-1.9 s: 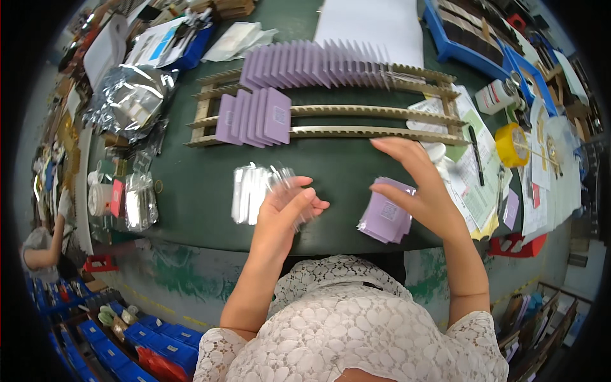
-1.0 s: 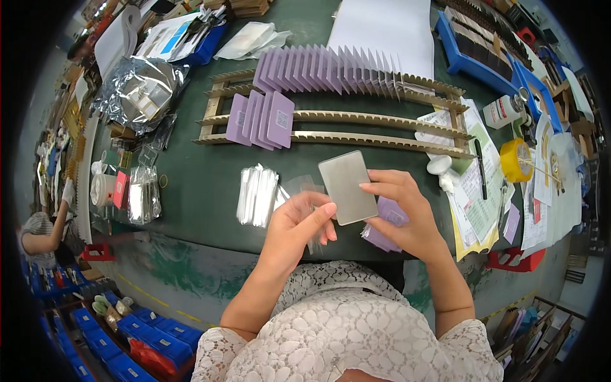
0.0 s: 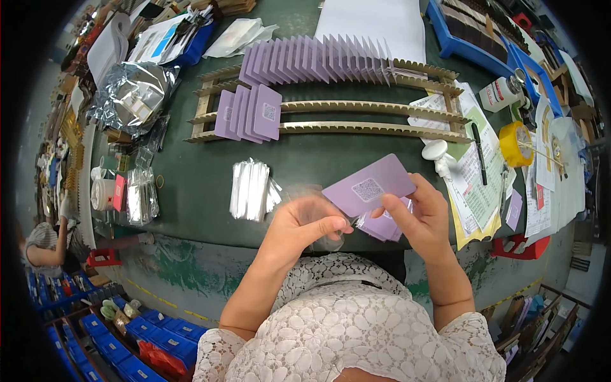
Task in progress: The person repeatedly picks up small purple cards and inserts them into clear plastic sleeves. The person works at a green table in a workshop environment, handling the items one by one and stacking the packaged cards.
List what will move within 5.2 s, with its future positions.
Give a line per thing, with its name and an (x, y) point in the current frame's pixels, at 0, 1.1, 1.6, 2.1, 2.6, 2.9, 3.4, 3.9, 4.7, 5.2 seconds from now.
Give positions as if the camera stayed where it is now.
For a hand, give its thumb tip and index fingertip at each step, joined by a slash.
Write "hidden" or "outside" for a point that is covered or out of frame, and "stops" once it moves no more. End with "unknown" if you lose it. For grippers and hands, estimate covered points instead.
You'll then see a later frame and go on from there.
purple QR card: (368, 187) (376, 210) (376, 210) (376, 210) (376, 210) (376, 210) (376, 210) (376, 210) hidden hidden
purple QR card: (268, 113) (268, 113) (252, 115) (336, 176) (347, 181) (368, 163) (364, 176) (359, 222) (390, 230) (390, 230)
purple QR card: (255, 114) (255, 114) (255, 114) (255, 114) (255, 114) (255, 114) (255, 114) (255, 114) (262, 117) (331, 175)
bunch of clear plastic sleeves: (313, 212) (289, 188) (263, 204) (291, 189) (296, 191) (303, 194) (315, 212) (318, 193) (245, 162) (269, 189)
left hand: (342, 221)/(341, 220) (306, 184)/(313, 187) (270, 186)/(280, 179) (318, 194)/(320, 184) (309, 185)/(323, 180) (319, 195)/(326, 198) (332, 201)/(338, 206) (339, 194)/(342, 195) (241, 139)/(240, 143) (297, 187)/(300, 188)
right hand: (388, 200)/(384, 193) (393, 186)/(395, 149) (273, 153)/(257, 95) (364, 194)/(354, 149) (373, 187)/(367, 176) (386, 171)/(385, 170) (383, 186)/(379, 182) (386, 201)/(375, 188) (506, 340)/(508, 334) (490, 366)/(503, 358)

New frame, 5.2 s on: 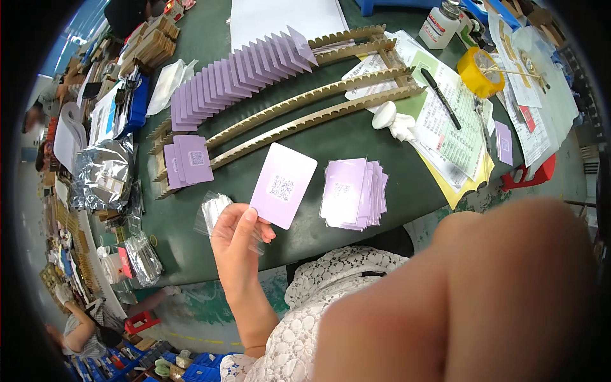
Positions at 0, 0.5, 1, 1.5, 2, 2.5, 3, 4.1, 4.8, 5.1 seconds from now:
purple QR card: (283, 186) (303, 218) (326, 183) (319, 181) (323, 167) (316, 197) (332, 207) stops
purple QR card: (194, 159) (194, 159) (194, 159) (194, 159) (194, 159) (194, 159) (194, 159) (280, 177) (324, 157) (325, 155)
bunch of clear plastic sleeves: (227, 223) (270, 252) (258, 216) (293, 230) (294, 226) (299, 238) (255, 190) (240, 203) (276, 210) (296, 215)
left hand: (251, 211)/(255, 210) (291, 229)/(287, 226) (272, 215)/(286, 207) (318, 232)/(325, 230) (301, 222)/(302, 225) (309, 217)/(314, 214) (269, 191)/(287, 184) (274, 211)/(266, 194) (284, 210)/(287, 211) (304, 219)/(303, 217)
right hand: outside (336, 214)/(311, 198) (357, 190)/(340, 178) (345, 183)/(344, 183) (353, 172)/(351, 169) (341, 196)/(330, 176) (368, 178)/(356, 149) (318, 196)/(288, 157) (346, 160)/(340, 161) (347, 163)/(340, 160)

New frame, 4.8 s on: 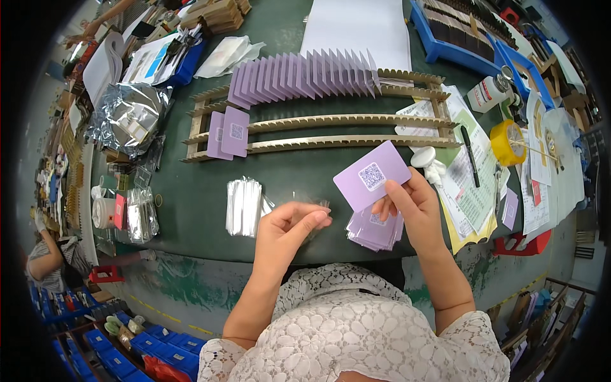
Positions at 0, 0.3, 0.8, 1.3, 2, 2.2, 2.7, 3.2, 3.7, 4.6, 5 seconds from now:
purple QR card: (371, 176) (377, 175) (368, 208) (384, 214) (376, 231) stops
purple QR card: (235, 132) (235, 132) (235, 132) (235, 132) (235, 132) (235, 132) (227, 133) (267, 186) (342, 181) (354, 200) (351, 195)
bunch of clear plastic sleeves: (310, 210) (328, 220) (337, 250) hidden hidden hidden hidden hidden hidden hidden hidden
bunch of clear plastic sleeves: hidden hidden hidden (244, 197) (293, 199) (277, 209) (239, 217) (250, 221) (288, 224) (298, 228) (316, 232)
left hand: (319, 212)/(320, 214) (334, 225)/(333, 224) (350, 229)/(353, 226) (257, 209)/(245, 206) (255, 201)/(274, 192) (243, 201)/(295, 192) (235, 201)/(247, 195) (263, 210)/(269, 204) (303, 215)/(310, 214) (325, 231)/(321, 227) (341, 236)/(338, 230)
right hand: (391, 185)/(384, 184) (395, 188)/(389, 183) (384, 215)/(380, 185) (406, 204)/(402, 182) (323, 216)/(318, 201) (308, 233)/(291, 224) (240, 159)/(224, 113) (289, 222)/(268, 169) (368, 197)/(357, 170) (375, 202)/(371, 183) (364, 212)/(358, 199)

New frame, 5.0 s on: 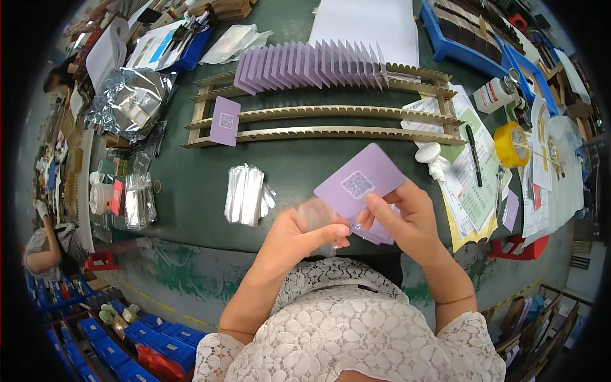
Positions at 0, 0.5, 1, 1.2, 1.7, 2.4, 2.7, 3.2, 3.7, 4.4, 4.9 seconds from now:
purple QR card: (359, 183) (355, 193) (377, 222) (377, 222) (377, 222) (377, 222) (377, 222) (377, 222) hidden hidden hidden
purple QR card: (225, 121) (225, 121) (225, 121) (223, 121) (374, 175) (385, 189) (394, 181) (372, 193) (391, 223) stops
purple QR card: (383, 66) (383, 66) (383, 66) (383, 66) (383, 66) (383, 66) (383, 66) (383, 66) (383, 66) (383, 159) (380, 178)
bunch of clear plastic sleeves: (319, 222) (307, 213) (196, 155) (200, 151) (281, 205) (308, 202) (325, 214) (322, 206) (311, 179) (327, 180) (318, 193)
left hand: (344, 227)/(342, 221) (335, 215)/(325, 209) (217, 138)/(203, 135) (219, 137)/(215, 141) (312, 207)/(306, 183) (330, 214)/(332, 213) (348, 233)/(344, 231) (346, 221)/(345, 211) (335, 188)/(334, 185) (352, 190)/(355, 184) (327, 185)/(345, 186)
right hand: (370, 203)/(364, 190) (371, 202)/(365, 177) (400, 197)/(398, 177) (393, 197)/(393, 173) (394, 190)/(384, 178) (400, 194)/(400, 184) (408, 197)/(408, 185) (387, 204)/(385, 170) (413, 177)/(415, 142) (385, 203)/(392, 140) (398, 199)/(396, 178)

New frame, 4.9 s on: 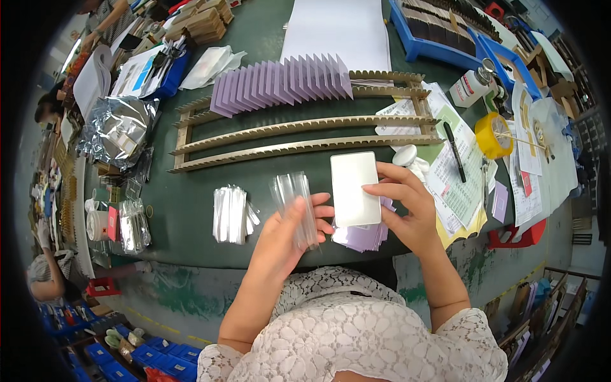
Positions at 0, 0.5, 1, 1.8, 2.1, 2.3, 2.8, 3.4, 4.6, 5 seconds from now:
purple QR card: (355, 188) (371, 179) (355, 197) (359, 218) stops
purple QR card: (346, 76) (346, 76) (346, 76) (346, 76) (337, 76) (353, 153) (353, 188) (360, 197) (363, 202) (336, 236)
bunch of clear plastic sleeves: (296, 208) (301, 216) (310, 213) (289, 205) (279, 212) (297, 207) (296, 214) (298, 217) (288, 216) (306, 208)
left hand: (303, 200)/(323, 199) (327, 227)/(321, 216) (335, 225)/(330, 214) (304, 199)/(306, 193) (295, 206)/(299, 203) (316, 203)/(321, 194) (309, 204)/(321, 197) (321, 225)/(319, 224) (323, 227)/(316, 225) (337, 220)/(331, 216)
right hand: (376, 206)/(369, 187) (387, 195)/(382, 183) (373, 206)/(367, 181) (367, 122)/(367, 74) (349, 101)/(334, 52) (360, 194)/(360, 139) (371, 206)/(363, 178) (374, 211)/(366, 200) (378, 215)/(374, 209) (363, 231)/(350, 205)

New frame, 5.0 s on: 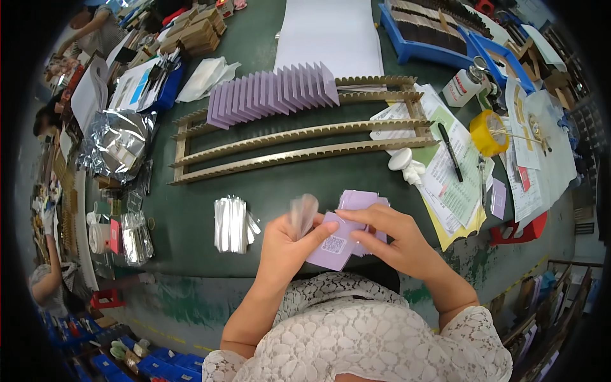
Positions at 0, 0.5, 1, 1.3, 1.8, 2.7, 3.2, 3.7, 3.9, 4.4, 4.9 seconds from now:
purple QR card: (335, 242) (361, 223) (361, 223) (361, 223) (361, 223) (361, 223) (361, 223) hidden hidden hidden hidden
bunch of clear plastic sleeves: (304, 216) (239, 209) (325, 93) (445, 16) outside (348, 28) (360, 36) (416, 35) (446, 37) (535, 64) (562, 143)
blue tray of pink cards: (427, 34) (427, 34) (427, 34) (427, 34) (427, 34) (427, 34) (425, 52) (435, 30) (461, 28) (582, 142) (581, 187)
left hand: (335, 226)/(329, 222) (267, 211)/(266, 205) (353, 113)/(348, 116) (457, 33)/(449, 41) outside/(432, 5) (355, 29)/(354, 41) (370, 34)/(371, 42) (341, 28)/(347, 36) (353, 5)/(353, 16) (542, 79)/(535, 81) (566, 152)/(560, 155)
right hand: (361, 235)/(347, 211) (387, 215)/(385, 196) (527, 236)/(522, 224) (563, 191)/(559, 184) (579, 222)/(575, 219) (504, 70)/(500, 72) (464, 59)/(467, 59) (479, 23)/(478, 18) (514, 29)/(509, 23) (591, 170)/(590, 162) (586, 211)/(586, 207)

